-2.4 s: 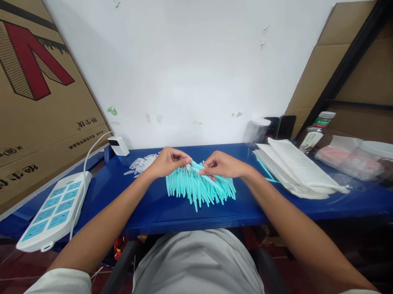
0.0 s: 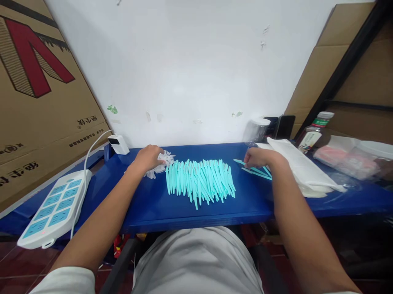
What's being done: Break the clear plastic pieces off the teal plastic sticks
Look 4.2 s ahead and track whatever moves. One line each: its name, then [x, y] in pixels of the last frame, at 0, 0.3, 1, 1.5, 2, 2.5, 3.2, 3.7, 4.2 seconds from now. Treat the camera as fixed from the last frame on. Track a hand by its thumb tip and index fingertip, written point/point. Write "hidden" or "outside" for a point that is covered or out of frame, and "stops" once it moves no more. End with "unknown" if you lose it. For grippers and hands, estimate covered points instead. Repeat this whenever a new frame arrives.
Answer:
teal plastic stick: [250, 167] [252, 170] [245, 169] [245, 164] [230, 155] [211, 164] [214, 165] [211, 161] [211, 162]
clear plastic cap: hidden hidden [170, 156] [178, 158] [188, 158] [198, 160] [198, 159] stops
left hand: [164, 161]/[163, 154] [168, 158]/[165, 154] [172, 157]/[170, 154] [181, 158]/[181, 159] [190, 160]/[191, 157] [201, 168]/[201, 165] [198, 163]/[200, 161] [196, 156]/[194, 157] [196, 156]/[193, 158]
right hand: [247, 168]/[246, 166] [248, 171]/[249, 170] [245, 173]/[245, 172] [243, 165]/[244, 166] [218, 151]/[220, 150] [204, 163]/[203, 161] [203, 163]/[204, 161] [206, 155]/[206, 159] [206, 159]/[205, 159]

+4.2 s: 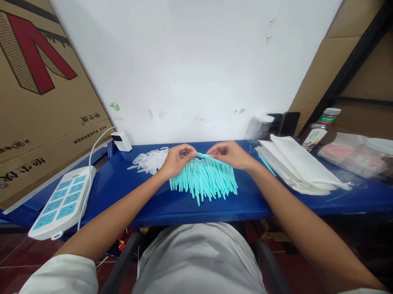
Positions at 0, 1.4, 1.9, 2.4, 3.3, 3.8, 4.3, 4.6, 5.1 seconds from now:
teal plastic stick: [214, 159] [215, 158] [213, 160] [213, 159] [228, 168] [231, 170] stops
clear plastic cap: [198, 154] [200, 152] [198, 154] [191, 148] hidden hidden hidden hidden hidden
left hand: [198, 153]/[196, 155] [199, 155]/[198, 156] [198, 155]/[196, 156] [190, 148]/[188, 149] [163, 147]/[159, 148] [162, 151]/[157, 152] [168, 150]/[165, 148] [177, 153]/[175, 147] [177, 154]/[174, 148]
right hand: [208, 156]/[207, 156] [209, 154]/[211, 161] [206, 159]/[207, 162] [209, 159]/[212, 162] [218, 154]/[224, 160] [226, 153]/[230, 157] stops

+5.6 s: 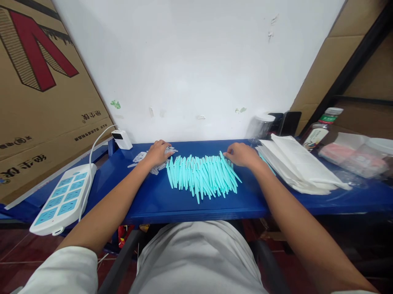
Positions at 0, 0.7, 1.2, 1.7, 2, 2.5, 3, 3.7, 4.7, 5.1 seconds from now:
pile of teal plastic sticks: [203, 174] [203, 174] [203, 174] [204, 175] [208, 175] [215, 174] [229, 163] [238, 160] stops
teal plastic stick: [268, 163] [268, 163] [268, 163] [268, 163] [268, 163] [268, 163] [268, 163] hidden [224, 135] [199, 136]
left hand: [173, 152]/[172, 147] [170, 151]/[169, 145] [168, 146]/[167, 142] [188, 176]/[191, 157] [196, 176]/[202, 157] [218, 180]/[220, 156] [237, 169]/[232, 147] [225, 159]/[216, 143] [243, 163]/[230, 153] unknown
right hand: [225, 154]/[229, 158] [225, 155]/[229, 159] [225, 153]/[228, 156] [228, 156]/[235, 151] [225, 155]/[234, 149] [221, 160]/[232, 149] [233, 150]/[240, 141] [264, 160]/[265, 154] [221, 137]/[224, 135] [200, 138]/[199, 136]

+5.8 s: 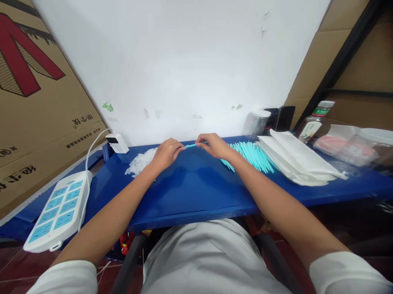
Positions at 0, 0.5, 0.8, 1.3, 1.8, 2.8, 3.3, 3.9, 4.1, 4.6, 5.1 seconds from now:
left hand: [185, 149]/[185, 150] [164, 148]/[161, 151] [159, 152]/[156, 152] [181, 151]/[182, 149] [192, 163]/[195, 158] [185, 159]/[187, 158] [184, 159]/[185, 159] [181, 156]/[181, 156] [179, 155]/[179, 154] [173, 153]/[175, 151] [175, 156]/[178, 155]
right hand: [199, 145]/[197, 147] [225, 146]/[225, 142] [220, 152]/[222, 147] [202, 144]/[204, 145] [197, 153]/[194, 152] [194, 159]/[194, 161] stops

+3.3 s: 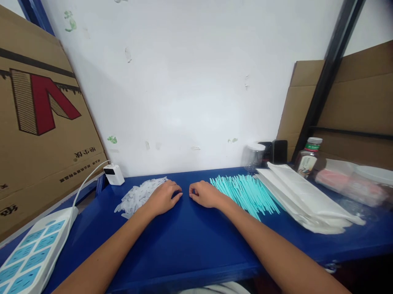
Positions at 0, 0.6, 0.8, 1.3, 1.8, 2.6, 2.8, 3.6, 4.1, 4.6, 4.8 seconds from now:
clear plastic cap: hidden hidden hidden hidden [174, 185] [179, 194] [178, 193] [182, 191] [183, 188] stops
left hand: [182, 194]/[183, 194] [178, 191]/[179, 190] [176, 189]/[177, 188] [170, 187]/[173, 184] [173, 190]/[175, 188] [179, 193]/[178, 194] [178, 193]/[177, 195] [183, 193]/[184, 194] [184, 187]/[186, 188] stops
right hand: [192, 196]/[192, 197] [192, 196]/[192, 198] [192, 196]/[192, 198] [191, 196]/[191, 198] [191, 196]/[191, 198] [191, 197]/[190, 198] [191, 197]/[190, 199] [192, 197]/[190, 199] [215, 170]/[218, 170] [220, 194]/[228, 190] [223, 193]/[227, 191]

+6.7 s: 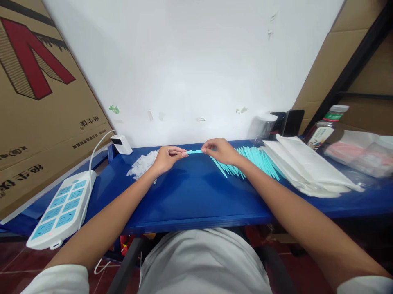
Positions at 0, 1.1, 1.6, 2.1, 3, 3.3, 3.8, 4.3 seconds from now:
teal plastic stick: [199, 152] [201, 166] stops
teal plastic stick: hidden [218, 163] [204, 152] [202, 149] [202, 160] [201, 155] [202, 157] [201, 162]
clear plastic cap: [189, 153] [189, 161] stops
clear plastic cap: hidden [178, 157] [188, 153] [186, 146] [192, 158] [190, 152] [193, 156] [192, 158]
left hand: [188, 153]/[187, 152] [178, 158]/[176, 159] [188, 153]/[187, 153] [186, 149]/[183, 147] [193, 159]/[191, 156] [191, 154]/[189, 152] [177, 150]/[176, 151] [169, 158]/[168, 158]
right hand: [203, 149]/[203, 152] [213, 164]/[217, 164] [204, 154]/[205, 155] [202, 148]/[204, 152] [199, 157]/[202, 160] [198, 156]/[200, 156] [205, 157]/[204, 159] [202, 162]/[202, 163]

